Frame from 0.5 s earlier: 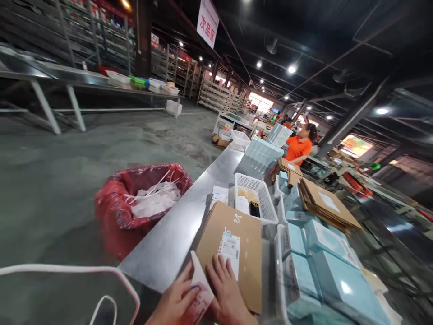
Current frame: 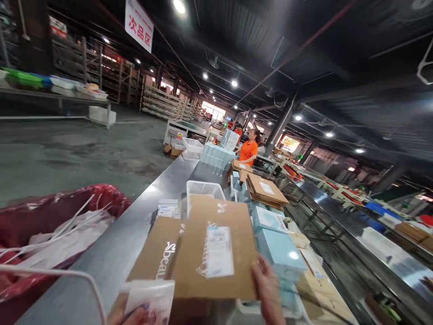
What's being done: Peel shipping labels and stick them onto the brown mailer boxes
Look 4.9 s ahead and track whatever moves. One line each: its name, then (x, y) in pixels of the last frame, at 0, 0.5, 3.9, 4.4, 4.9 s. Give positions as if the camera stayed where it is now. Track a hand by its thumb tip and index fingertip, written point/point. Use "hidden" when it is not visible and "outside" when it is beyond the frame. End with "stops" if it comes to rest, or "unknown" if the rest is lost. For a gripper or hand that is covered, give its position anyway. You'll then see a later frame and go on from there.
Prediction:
strip of shipping labels: outside (181, 322) outside hidden hidden
flat brown mailer box: (216, 248) (274, 242) (274, 242) (274, 242) hidden
flat brown mailer box: (159, 255) (159, 255) (159, 255) (201, 260) (274, 238)
right hand: (250, 262)/(249, 254) (225, 287)/(219, 266) (149, 312)/(154, 281) (241, 260)/(236, 260) (255, 271)/(254, 247)

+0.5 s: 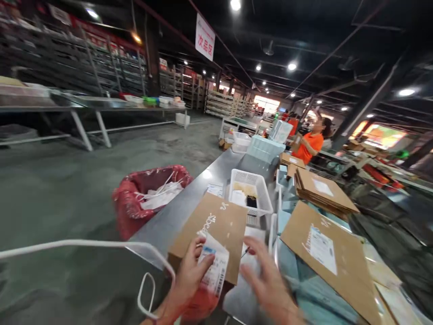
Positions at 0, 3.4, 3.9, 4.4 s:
strip of shipping labels: (212, 269) (174, 265) hidden hidden
flat brown mailer box: (211, 233) (211, 233) (234, 233) (326, 247)
left hand: (215, 253)/(207, 240) (174, 256)/(176, 268) unknown
right hand: (250, 262)/(248, 242) (196, 255)/(201, 235) (272, 249)/(269, 248) (287, 265)/(290, 242)

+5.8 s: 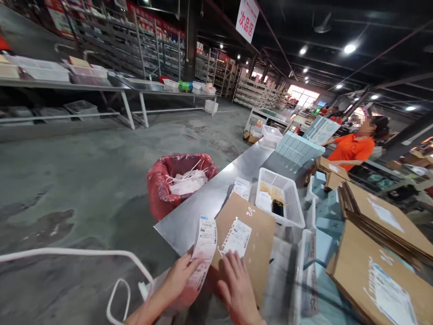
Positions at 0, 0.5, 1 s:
strip of shipping labels: (202, 255) (228, 282) (268, 322)
flat brown mailer box: (242, 242) (347, 265) outside
right hand: (230, 269)/(232, 248) outside (299, 318)/(291, 279)

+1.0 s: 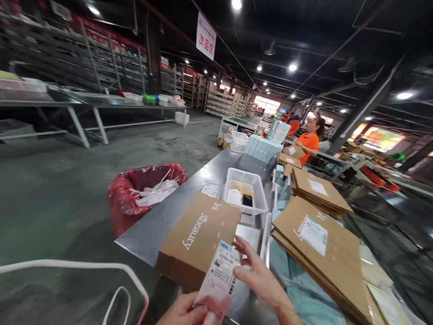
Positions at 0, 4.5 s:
left hand: (208, 308)/(213, 316) (205, 294)/(211, 302)
right hand: (239, 266)/(239, 244) (260, 260)/(262, 236)

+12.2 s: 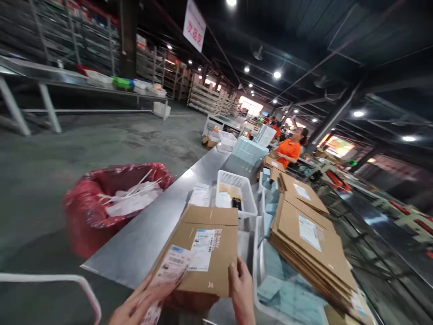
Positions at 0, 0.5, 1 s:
flat brown mailer box: (204, 250) (312, 239) (308, 237)
right hand: (237, 261)/(234, 256) (340, 260)/(343, 251) (204, 292)/(205, 306)

